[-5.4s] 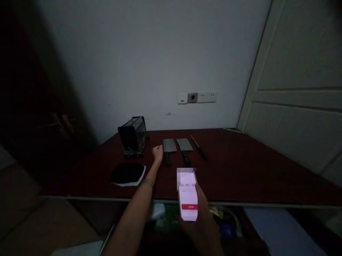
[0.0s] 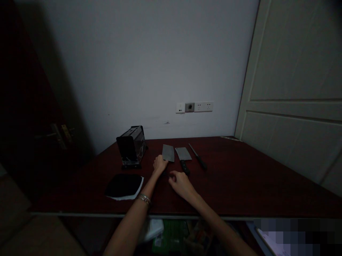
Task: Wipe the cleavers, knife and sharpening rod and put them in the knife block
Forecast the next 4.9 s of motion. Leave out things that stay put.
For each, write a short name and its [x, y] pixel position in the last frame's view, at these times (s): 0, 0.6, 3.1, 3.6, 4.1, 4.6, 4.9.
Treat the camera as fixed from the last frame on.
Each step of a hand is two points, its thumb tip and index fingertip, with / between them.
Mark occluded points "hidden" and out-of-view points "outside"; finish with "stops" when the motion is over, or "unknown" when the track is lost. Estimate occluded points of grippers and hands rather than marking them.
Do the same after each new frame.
black and white wiping cloth: [125, 186] [125, 186] [125, 186] [130, 187] [150, 195] [185, 173] [187, 159]
right hand: [171, 178]/[168, 175] [164, 170]/[163, 165] [143, 192]/[137, 181] [141, 191]/[137, 188] [154, 184]/[153, 180] [184, 164]/[182, 163] [189, 154]/[187, 153]

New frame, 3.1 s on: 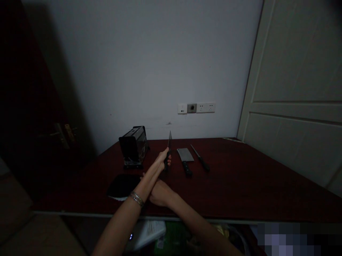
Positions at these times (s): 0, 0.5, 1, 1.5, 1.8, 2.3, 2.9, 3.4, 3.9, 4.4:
black and white wiping cloth: [123, 187] [132, 188] [151, 196] [188, 175] [190, 160] [191, 156] [186, 144] [176, 134] stops
right hand: [145, 193]/[139, 182] [143, 192]/[139, 188] [156, 185]/[155, 180] [186, 165]/[185, 164] [191, 155]/[190, 154] [190, 149]/[194, 148] [186, 139]/[187, 140] [178, 130]/[179, 129] [174, 133]/[173, 129] [175, 132]/[177, 126]

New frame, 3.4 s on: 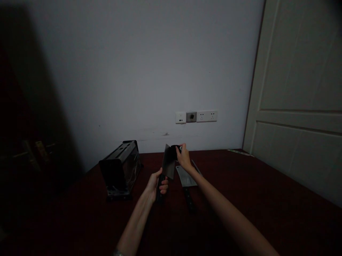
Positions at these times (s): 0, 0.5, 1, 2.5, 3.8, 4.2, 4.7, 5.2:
steel cleaver with black handle: [168, 168] [168, 165] [168, 165] [168, 158] [162, 169] [165, 177] [163, 165] [163, 163]
black and white wiping cloth: [174, 153] [173, 151] [174, 151] [166, 167] [180, 150] [172, 151] [165, 176] [185, 168]
left hand: [162, 169]/[165, 178] [163, 164]/[166, 173] [163, 166]/[166, 176] [158, 169]/[159, 179] [156, 173]/[154, 183] [160, 178]/[158, 190] [156, 174]/[156, 185] [158, 170]/[161, 179]
right hand: [177, 147]/[178, 145] [172, 151]/[170, 145] [173, 150]/[175, 142] [168, 183]/[159, 170] [185, 143]/[179, 146] [170, 158]/[166, 150] [168, 189]/[157, 180] [193, 157]/[189, 160]

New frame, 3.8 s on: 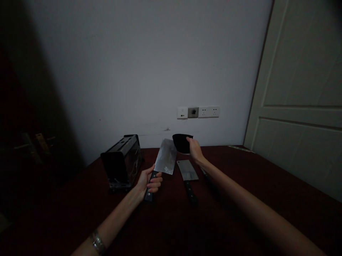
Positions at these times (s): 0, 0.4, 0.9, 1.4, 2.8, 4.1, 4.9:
steel cleaver with black handle: [164, 162] [167, 170] [165, 158] [165, 157] [166, 156] [167, 162] [169, 159]
black and white wiping cloth: [182, 144] [174, 145] [167, 168] [187, 161] [191, 143] [175, 140] [168, 158]
left hand: [158, 166]/[156, 175] [162, 171]/[160, 182] [157, 167]/[157, 177] [159, 163]/[163, 172] [170, 168]/[167, 170] [171, 172]/[168, 173] [170, 174]/[168, 175]
right hand: [188, 137]/[181, 140] [171, 152]/[167, 144] [170, 181]/[159, 172] [195, 151]/[191, 154] [195, 140]/[194, 140] [177, 146]/[172, 137] [171, 168]/[164, 161]

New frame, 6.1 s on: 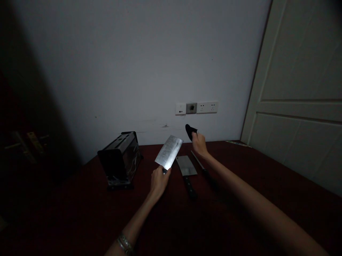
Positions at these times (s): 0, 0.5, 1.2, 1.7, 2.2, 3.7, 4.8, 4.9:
steel cleaver with black handle: [167, 156] [166, 156] [167, 157] [170, 151] [167, 154] [171, 147] [168, 144] [168, 145]
black and white wiping cloth: [191, 132] [174, 155] [181, 138] [162, 160] [184, 143] [180, 151] [181, 155] [179, 153]
left hand: [169, 169]/[167, 170] [169, 168]/[167, 170] [170, 169]/[168, 170] [168, 173]/[168, 173] [169, 162]/[169, 169] [162, 157]/[165, 165] [159, 156]/[163, 164] [159, 157]/[163, 166]
right hand: [193, 133]/[188, 136] [178, 167]/[171, 157] [184, 136]/[180, 141] [163, 167]/[161, 166] [192, 138]/[187, 138] [180, 156]/[175, 147] [184, 156]/[180, 151] [181, 156]/[177, 150]

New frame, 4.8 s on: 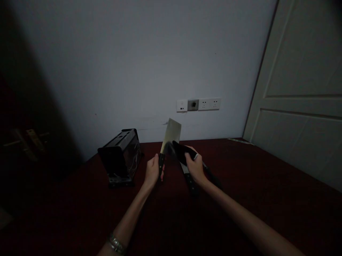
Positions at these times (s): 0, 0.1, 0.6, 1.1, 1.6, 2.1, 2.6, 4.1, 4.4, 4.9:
steel cleaver with black handle: [169, 142] [169, 142] [173, 140] [176, 141] [176, 141] [175, 143] [172, 145] [174, 145] [176, 145] [178, 147]
black and white wiping cloth: [183, 152] [181, 150] [169, 156] [174, 157] [174, 157] [185, 155] [186, 154] [187, 151] [185, 155] [188, 157]
left hand: [160, 154]/[164, 162] [160, 154]/[164, 163] [162, 155]/[166, 167] [164, 156]/[168, 169] [165, 157]/[168, 169] [164, 157]/[169, 165] [169, 161]/[169, 166] [172, 163]/[170, 161] [174, 166]/[171, 162] [181, 170]/[176, 169]
right hand: [185, 154]/[181, 148] [182, 153]/[178, 147] [170, 161]/[165, 154] [173, 161]/[168, 156] [174, 161]/[170, 157] [185, 155]/[181, 151] [185, 157]/[181, 152] [187, 150]/[184, 146] [182, 147]/[180, 148] [182, 149]/[183, 154]

